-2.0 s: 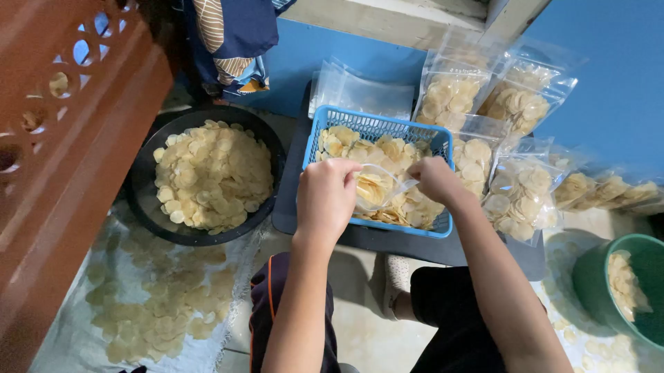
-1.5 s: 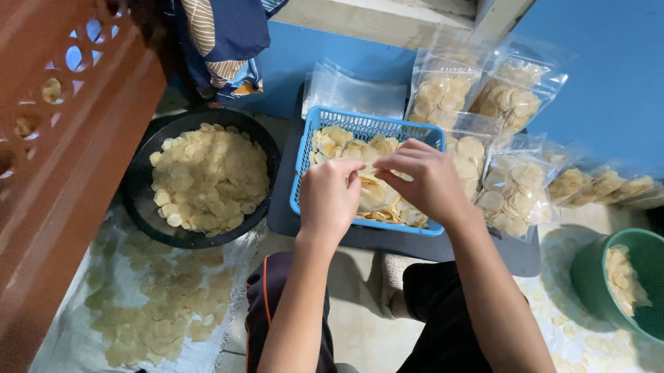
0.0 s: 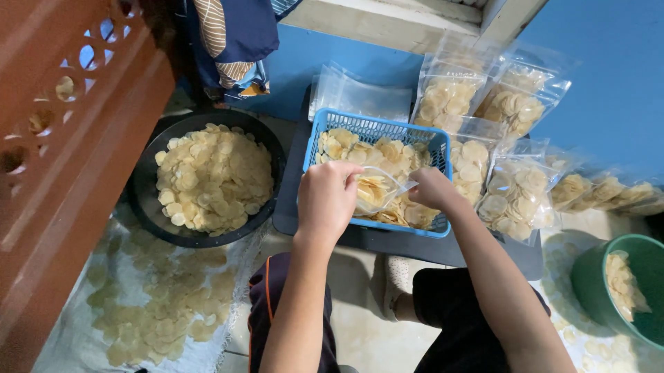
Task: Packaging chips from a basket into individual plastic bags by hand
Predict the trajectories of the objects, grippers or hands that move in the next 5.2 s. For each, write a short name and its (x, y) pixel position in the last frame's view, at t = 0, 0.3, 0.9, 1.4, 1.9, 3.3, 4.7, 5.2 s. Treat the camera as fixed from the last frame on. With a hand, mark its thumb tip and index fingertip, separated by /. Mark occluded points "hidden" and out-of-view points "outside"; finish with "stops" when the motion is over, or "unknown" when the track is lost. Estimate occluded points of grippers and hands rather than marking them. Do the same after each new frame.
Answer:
right hand: (413, 192)/(415, 187) (414, 221)/(411, 208) (414, 192)/(417, 183) (397, 195)/(402, 178) (430, 175)/(429, 167) (416, 182)/(410, 183) (398, 170)/(392, 168) (380, 203)/(398, 138)

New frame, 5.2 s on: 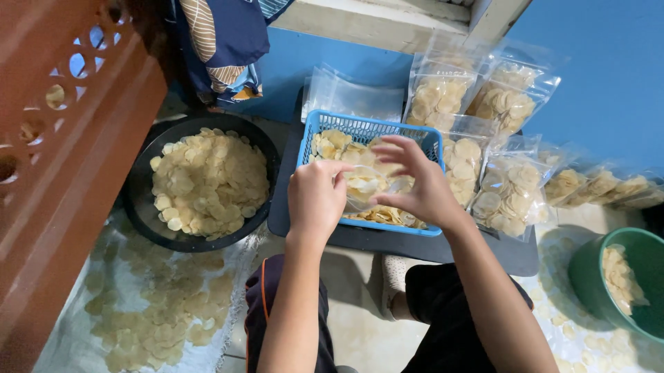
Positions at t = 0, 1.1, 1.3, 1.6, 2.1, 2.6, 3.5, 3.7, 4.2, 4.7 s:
clear zip bag of chips: (365, 188) (417, 176) (421, 176) (418, 184) (426, 194) (421, 227) (416, 221) (418, 218) stops
left hand: (338, 178)/(355, 168) (428, 210)/(406, 178) (444, 215)/(409, 175) (438, 210)/(420, 186) (434, 233)/(417, 183) (420, 266)/(419, 206) (423, 255)/(418, 201) (425, 252)/(417, 198) (433, 239)/(420, 194) (431, 232)/(416, 195)
right hand: (368, 203)/(384, 137) (482, 140)/(462, 128) (450, 177)/(448, 131) (451, 163)/(449, 159) (470, 189)/(473, 167) (451, 211)/(430, 208) (449, 225)/(432, 208) (458, 214)/(442, 187) (469, 224)/(458, 186) (458, 223)/(446, 190)

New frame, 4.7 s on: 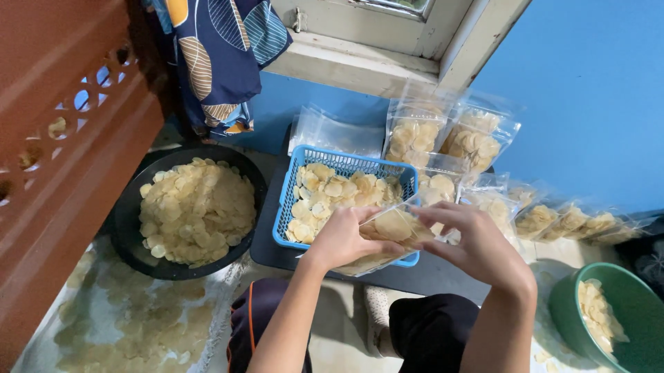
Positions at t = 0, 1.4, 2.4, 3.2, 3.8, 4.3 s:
clear zip bag of chips: (387, 237) (382, 254) (378, 262) (377, 256) (381, 251) (383, 250)
left hand: (398, 254)/(387, 220) (402, 265)/(399, 235) (391, 218)/(382, 248) (391, 215)/(375, 242) (396, 217)/(397, 223) (395, 219)/(391, 220)
right hand: (423, 246)/(411, 216) (422, 264)/(405, 226) (423, 255)/(412, 235) (414, 242)/(405, 227) (403, 233)/(393, 226) (418, 260)/(406, 237)

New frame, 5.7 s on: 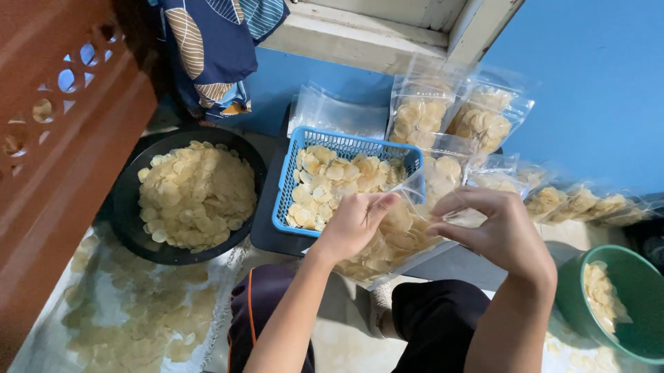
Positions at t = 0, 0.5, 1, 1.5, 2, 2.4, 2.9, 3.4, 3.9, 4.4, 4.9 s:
clear zip bag of chips: (392, 240) (392, 240) (398, 237) (395, 247) (380, 268) (387, 273) (385, 275) (382, 277) (390, 258) (392, 262) (383, 269)
left hand: (396, 197)/(386, 221) (404, 203)/(404, 203) (406, 206)/(406, 203) (405, 211)/(407, 210) (403, 226)/(402, 232) (403, 224)/(377, 243) (401, 225)/(379, 244) (398, 226)/(394, 242) (401, 217)/(409, 220) (403, 216)/(404, 220) (403, 225)/(401, 235)
right hand: (434, 235)/(437, 217) (438, 247)/(422, 214) (441, 248)/(438, 214) (452, 266)/(440, 238) (427, 294)/(414, 264) (450, 306)/(430, 247) (446, 325)/(422, 243) (434, 321)/(413, 246) (458, 296)/(452, 251) (451, 280)/(439, 242) (451, 307)/(426, 265)

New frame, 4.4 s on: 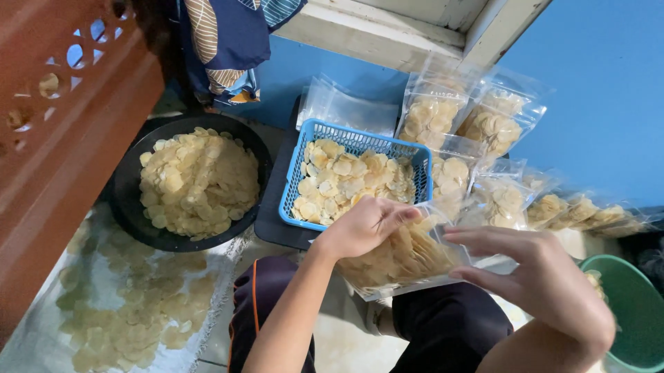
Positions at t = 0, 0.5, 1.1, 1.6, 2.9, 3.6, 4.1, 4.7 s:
clear zip bag of chips: (402, 259) (393, 266) (401, 255) (408, 208) (421, 205) (419, 206) (418, 209) (423, 206)
left hand: (416, 213)/(414, 218) (417, 223)/(410, 232) (414, 213)/(415, 217) (421, 219)/(410, 172) (429, 221)/(426, 181) (433, 231)/(429, 181) (428, 230)/(430, 180) (435, 232)/(430, 176)
right hand: (461, 279)/(450, 241) (461, 306)/(436, 263) (461, 278)/(451, 237) (434, 194)/(503, 131) (450, 201)/(450, 206) (440, 202)/(427, 203) (437, 200)/(443, 204) (458, 198)/(470, 201)

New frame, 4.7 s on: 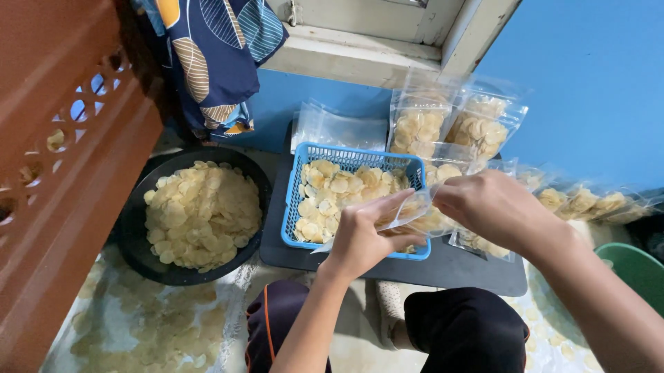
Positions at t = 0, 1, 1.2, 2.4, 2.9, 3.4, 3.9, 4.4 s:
clear zip bag of chips: (410, 218) (397, 219) (396, 217) (407, 217) (404, 221) (401, 225) (399, 226) (392, 220)
left hand: (422, 242)/(412, 189) (413, 226)/(404, 188) (411, 228)/(401, 187) (414, 229)/(408, 196) (410, 225)/(414, 199) (407, 226)/(413, 201) (399, 225)/(407, 208) (406, 220)/(401, 196)
right hand: (443, 206)/(454, 208) (464, 212)/(491, 126) (414, 232)/(427, 168) (439, 222)/(440, 211) (437, 234)/(428, 208) (432, 231)/(420, 227) (413, 246)/(426, 242) (411, 214)/(485, 151)

